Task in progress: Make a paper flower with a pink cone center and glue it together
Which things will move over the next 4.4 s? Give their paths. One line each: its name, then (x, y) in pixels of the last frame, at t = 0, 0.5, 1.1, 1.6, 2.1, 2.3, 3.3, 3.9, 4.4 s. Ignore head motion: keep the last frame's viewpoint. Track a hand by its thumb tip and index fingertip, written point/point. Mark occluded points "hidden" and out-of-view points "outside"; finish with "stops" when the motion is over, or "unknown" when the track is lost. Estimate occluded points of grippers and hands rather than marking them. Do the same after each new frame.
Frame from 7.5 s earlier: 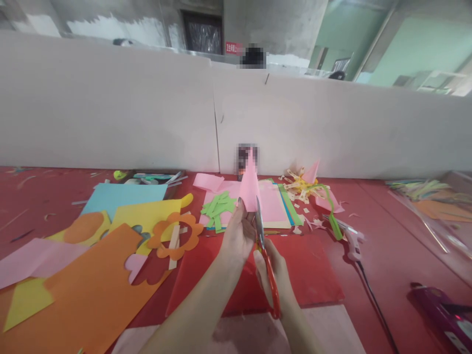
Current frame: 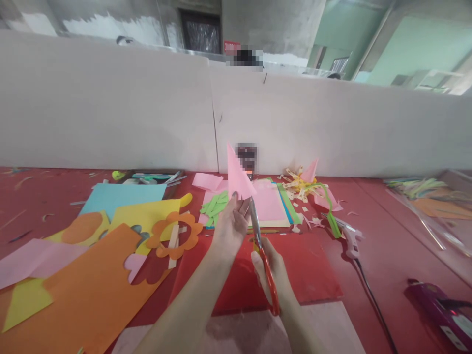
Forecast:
pink paper cone: (237, 178) (250, 183) (250, 183) (249, 182) (235, 175) (232, 176) (269, 192) (250, 224) (258, 229)
scissors with red and yellow handles: (260, 250) (263, 249) (267, 247) (264, 247) (255, 253) (252, 254) (280, 228) (285, 232) (302, 241)
left hand: (239, 195)/(240, 195) (249, 201)/(248, 202) (249, 201)/(249, 202) (245, 198)/(249, 197) (226, 190)/(230, 188) (223, 190)/(229, 187) (253, 204)/(253, 203) (238, 241)/(238, 238) (243, 240)/(243, 234)

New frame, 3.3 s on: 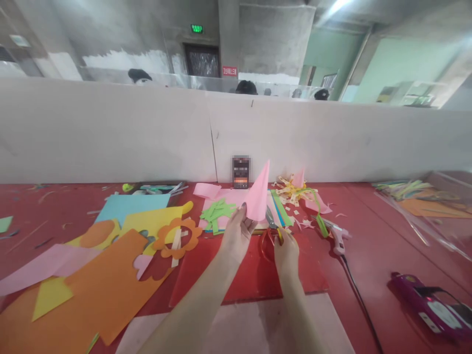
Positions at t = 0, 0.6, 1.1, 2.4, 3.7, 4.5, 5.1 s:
pink paper cone: (258, 196) (244, 226) (252, 230) (250, 225) (255, 230) (256, 236) (256, 237)
scissors with red and yellow handles: (274, 230) (276, 232) (290, 237) stops
left hand: (245, 206)/(246, 206) (234, 241)/(234, 238) (238, 241)/(239, 236) (248, 248)/(242, 249) (253, 253)/(253, 256) (255, 261)/(255, 268) (254, 263)/(255, 266)
right hand: (279, 237)/(278, 227) (282, 233)/(280, 231) (258, 246)/(256, 240) (262, 245)/(259, 250) (263, 257)/(258, 258) (265, 260)/(268, 243) (266, 261)/(267, 240)

